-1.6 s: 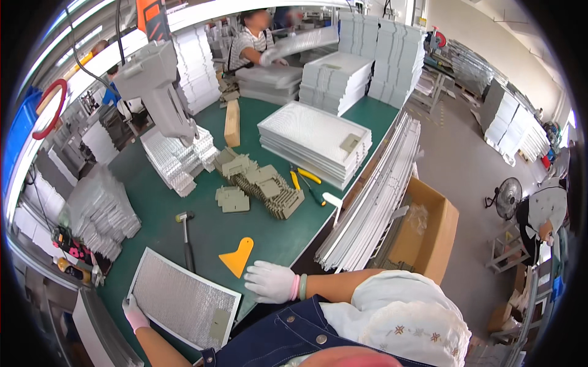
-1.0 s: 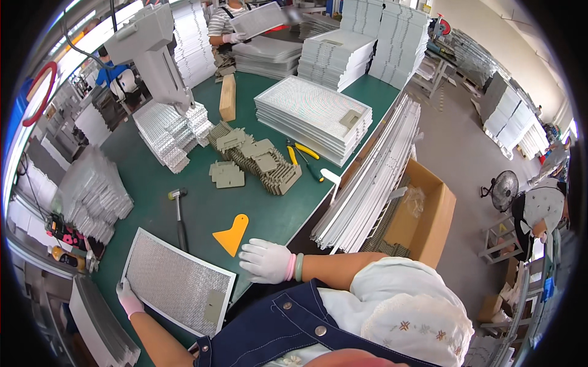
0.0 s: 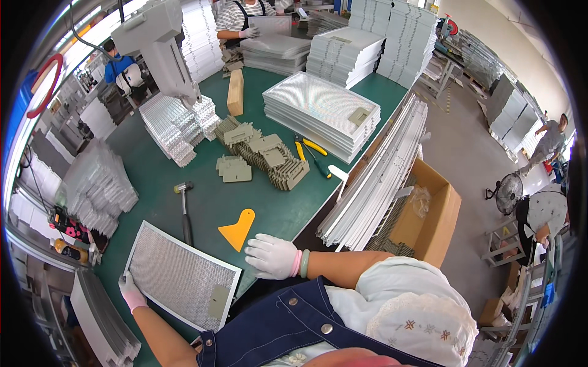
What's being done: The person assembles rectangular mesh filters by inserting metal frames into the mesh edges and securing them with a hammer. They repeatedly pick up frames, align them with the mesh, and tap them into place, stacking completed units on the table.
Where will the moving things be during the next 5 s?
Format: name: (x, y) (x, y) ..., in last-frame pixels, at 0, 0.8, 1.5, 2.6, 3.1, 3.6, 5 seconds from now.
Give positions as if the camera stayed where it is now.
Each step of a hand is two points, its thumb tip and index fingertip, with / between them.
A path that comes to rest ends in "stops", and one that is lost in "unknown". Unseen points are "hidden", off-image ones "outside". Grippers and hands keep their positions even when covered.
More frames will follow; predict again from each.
framed rectangular mesh filter: (181, 277) (176, 281) (190, 274) (215, 271) (223, 261) (221, 263) (221, 274)
left hand: (126, 272)/(123, 270) (124, 273)/(123, 274) (129, 269)/(126, 269) (179, 240)/(144, 212) (186, 230)/(168, 205) (185, 225)/(148, 200) (195, 250)/(174, 226)
right hand: (256, 274)/(250, 259) (254, 276)/(249, 263) (515, 120)/(513, 95) (187, 219)/(193, 201) (218, 202)/(206, 187) (219, 205)/(203, 191) (232, 212)/(216, 200)

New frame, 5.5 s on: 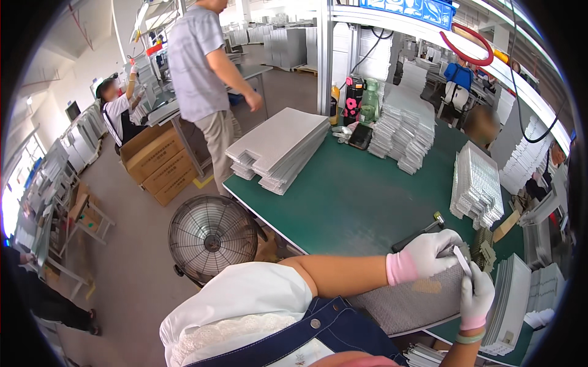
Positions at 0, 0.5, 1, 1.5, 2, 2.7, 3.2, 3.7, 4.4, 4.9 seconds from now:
framed rectangular mesh filter: (413, 295) (416, 296) (415, 290) (405, 300) (406, 301) (438, 287) (408, 227) (404, 228) (395, 222) (405, 253)
left hand: (452, 262)/(457, 241) (455, 260)/(463, 244) (437, 260)/(445, 242) (437, 270)/(444, 257) (436, 269)/(442, 254) (462, 255)/(473, 232) (442, 262)/(451, 254) (438, 287)/(446, 264) (415, 284)/(420, 270) (398, 276)/(402, 272)
right hand: (467, 276)/(473, 265) (468, 276)/(477, 263) (456, 274)/(464, 264) (458, 281)/(466, 269) (459, 284)/(467, 270) (476, 284)/(483, 276) (418, 283)/(418, 278) (411, 290)/(412, 286) (389, 291)/(394, 290) (457, 353)/(467, 360)

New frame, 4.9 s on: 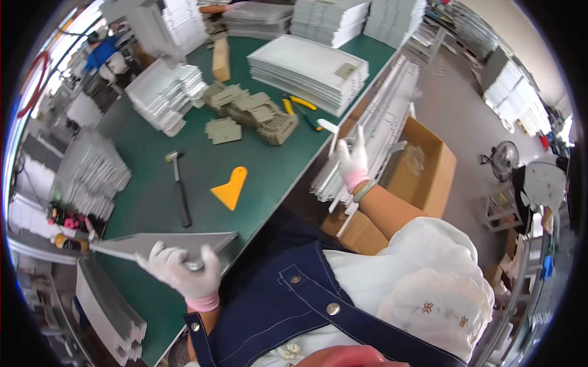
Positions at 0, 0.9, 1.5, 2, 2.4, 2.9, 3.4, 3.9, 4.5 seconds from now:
framed rectangular mesh filter: (170, 246) (163, 244) (159, 242) (162, 246) (160, 246) (160, 236) stops
left hand: (200, 249)/(188, 254) (209, 246)/(191, 250) (210, 251)/(193, 253) (208, 257)/(193, 259) (211, 255)/(194, 260) (206, 257)/(191, 255) stops
right hand: (341, 143)/(357, 127) (343, 129)/(340, 87) (490, 112)/(513, 69) (479, 96)/(519, 60) (426, 95)/(442, 94) (417, 147)/(421, 156) (414, 125)/(421, 138) (408, 127)/(416, 138) (399, 117)/(408, 116)

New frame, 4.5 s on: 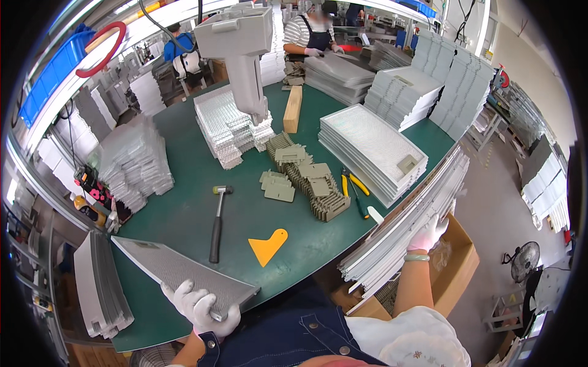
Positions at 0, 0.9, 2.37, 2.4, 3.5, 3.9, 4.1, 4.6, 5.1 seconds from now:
left hand: (223, 306)/(212, 298) (221, 299)/(212, 293) (220, 306)/(212, 298) (220, 306)/(212, 298) (221, 308)/(212, 298) (228, 310)/(212, 298) (230, 312)/(211, 297) (220, 309)/(204, 293) (237, 303)/(213, 291)
right hand: (437, 216)/(445, 215) (386, 364)/(371, 347) (401, 241)/(359, 247) (391, 240)/(351, 250) (327, 225)/(305, 230) (329, 224)/(304, 230) (330, 223)/(305, 229) (423, 203)/(407, 183) (428, 209)/(412, 197)

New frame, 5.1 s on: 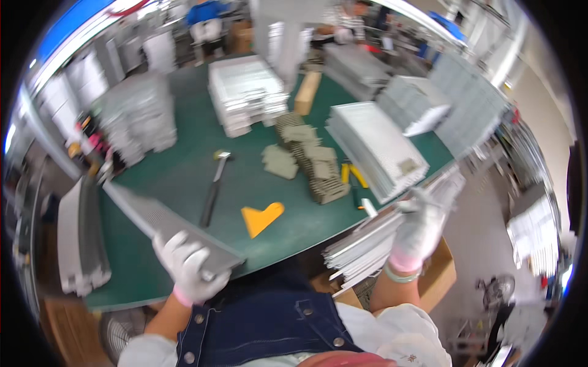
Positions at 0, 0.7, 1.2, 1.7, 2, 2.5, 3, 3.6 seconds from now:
framed rectangular mesh filter: (170, 226) (154, 228) (144, 230) (142, 232) (142, 237) (141, 235) (137, 234) (145, 236)
black-handled hammer: (214, 186) (214, 186) (214, 186) (214, 186) (214, 186) (214, 186) (234, 185) (242, 274)
left hand: (225, 269)/(204, 252) (233, 266)/(209, 262) (208, 267)/(192, 263) (213, 266)/(192, 261) (210, 269)/(190, 264) (213, 267)/(190, 260) (213, 269)/(187, 260) (214, 267)/(192, 259)
right hand: (427, 208)/(414, 194) (263, 250)/(257, 228) (264, 237)/(263, 223) (266, 236)/(265, 221) (266, 235)/(266, 221) (222, 194)/(232, 185) (231, 192)/(235, 187) (259, 275)/(263, 261)

